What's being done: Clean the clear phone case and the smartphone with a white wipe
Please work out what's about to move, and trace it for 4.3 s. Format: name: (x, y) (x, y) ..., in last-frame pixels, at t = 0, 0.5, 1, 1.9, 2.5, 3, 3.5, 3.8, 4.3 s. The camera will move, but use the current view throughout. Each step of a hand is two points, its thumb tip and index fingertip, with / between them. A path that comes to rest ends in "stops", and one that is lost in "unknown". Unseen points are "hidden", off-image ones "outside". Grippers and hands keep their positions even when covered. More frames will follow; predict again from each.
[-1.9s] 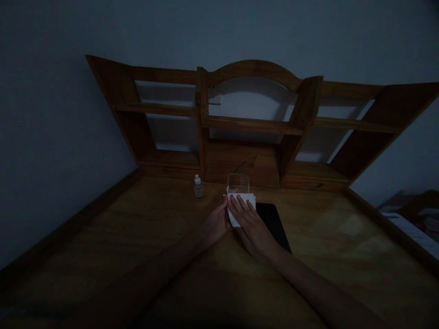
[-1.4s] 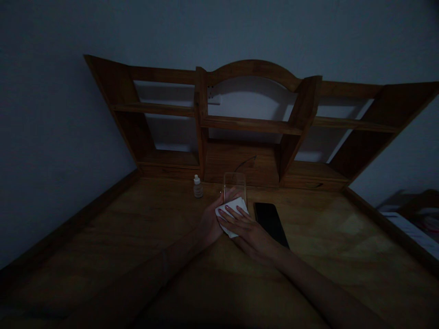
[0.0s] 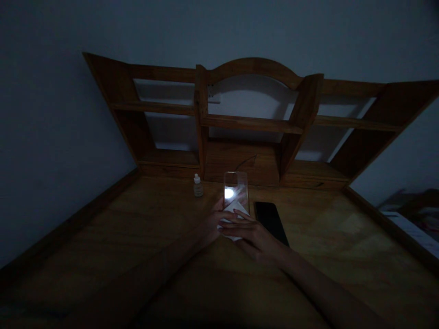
clear phone case: (236, 196) (236, 196) (236, 196) (229, 195) (233, 189) (236, 185) (235, 195) stops
white wipe: (234, 218) (233, 220) (232, 219) (230, 221) (240, 202) (233, 206) (230, 221) (238, 225) (240, 222)
left hand: (239, 217)/(238, 202) (234, 219)/(238, 202) (236, 215)/(241, 196) (232, 215)/(229, 187) unknown
right hand: (236, 241)/(218, 232) (235, 243)/(217, 234) (236, 239)/(220, 228) (235, 237)/(223, 229) (247, 221)/(233, 204) (241, 224)/(227, 207) (242, 236)/(228, 233) (247, 233)/(237, 235) (247, 228)/(240, 230)

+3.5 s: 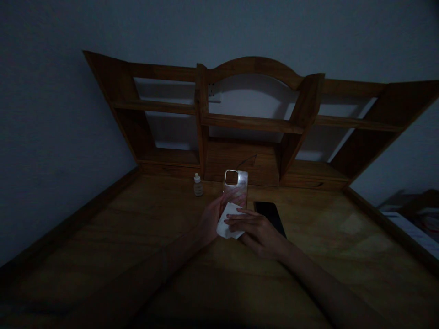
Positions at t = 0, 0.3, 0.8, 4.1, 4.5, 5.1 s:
clear phone case: (235, 195) (235, 196) (234, 196) (238, 187) (236, 184) (237, 201)
white wipe: (230, 220) (238, 225) (240, 222) (231, 208) (238, 200) (250, 191)
left hand: (228, 193)/(238, 191) (227, 196)/(238, 192) (235, 205)/(236, 195) (227, 200)/(236, 196) (227, 198)/(237, 196) (226, 195)/(238, 195)
right hand: (242, 235)/(228, 232) (247, 232)/(237, 235) (247, 227)/(240, 229) (239, 227)/(225, 211) (246, 218)/(233, 202) (256, 208)/(247, 189)

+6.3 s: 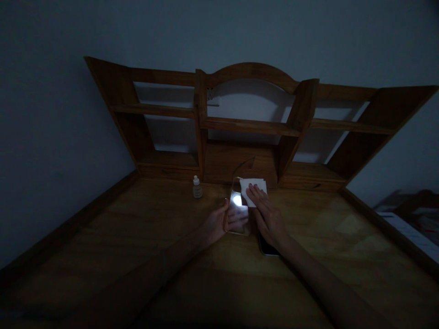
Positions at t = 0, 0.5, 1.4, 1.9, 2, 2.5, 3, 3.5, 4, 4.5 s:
clear phone case: (239, 206) (240, 203) (242, 199) (241, 210) (241, 210) (241, 208) (239, 206) (240, 196) (238, 203) (238, 205)
white wipe: (252, 191) (233, 211) (245, 216) (249, 197) (249, 197) (255, 189) (251, 192) (246, 204) (250, 223) (263, 183)
right hand: (256, 207)/(246, 191) (241, 229)/(228, 221) (257, 223)/(245, 222) (263, 215)/(248, 206) (263, 213)/(249, 204) (262, 206)/(252, 188) (258, 210)/(246, 194) (254, 221)/(241, 208) (261, 214)/(257, 221) (272, 198)/(266, 183)

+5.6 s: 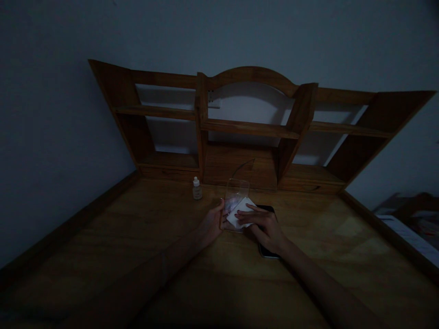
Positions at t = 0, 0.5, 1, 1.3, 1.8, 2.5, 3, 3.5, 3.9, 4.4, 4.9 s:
white wipe: (241, 212) (237, 230) (245, 227) (248, 208) (251, 194) (251, 194) (252, 194) (251, 195) (250, 196) (246, 200) (234, 222)
right hand: (250, 225)/(238, 224) (244, 235)/(237, 243) (250, 225)/(245, 236) (259, 214)/(247, 215) (256, 211)/(247, 194) unknown

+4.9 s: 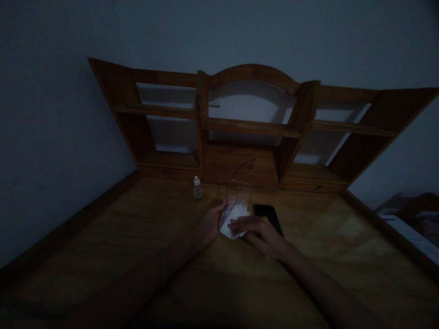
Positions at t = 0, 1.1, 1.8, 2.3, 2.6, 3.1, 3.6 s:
clear phone case: (237, 201) (238, 206) (234, 207) (235, 203) (235, 207) (237, 211) hidden
white wipe: (235, 221) hidden (240, 205) (232, 222) (238, 229) (262, 208) (260, 209)

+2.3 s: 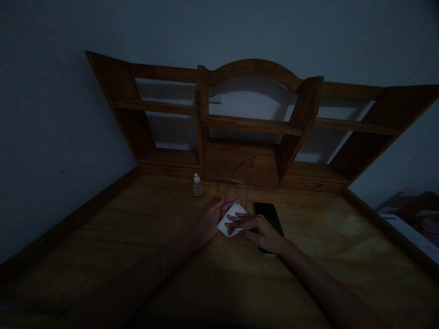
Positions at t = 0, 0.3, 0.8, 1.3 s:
white wipe: (232, 220) (238, 227) (262, 206) (260, 207)
right hand: (240, 233)/(228, 229) (243, 230)/(236, 238) (273, 198)/(269, 206) (272, 197)/(269, 203)

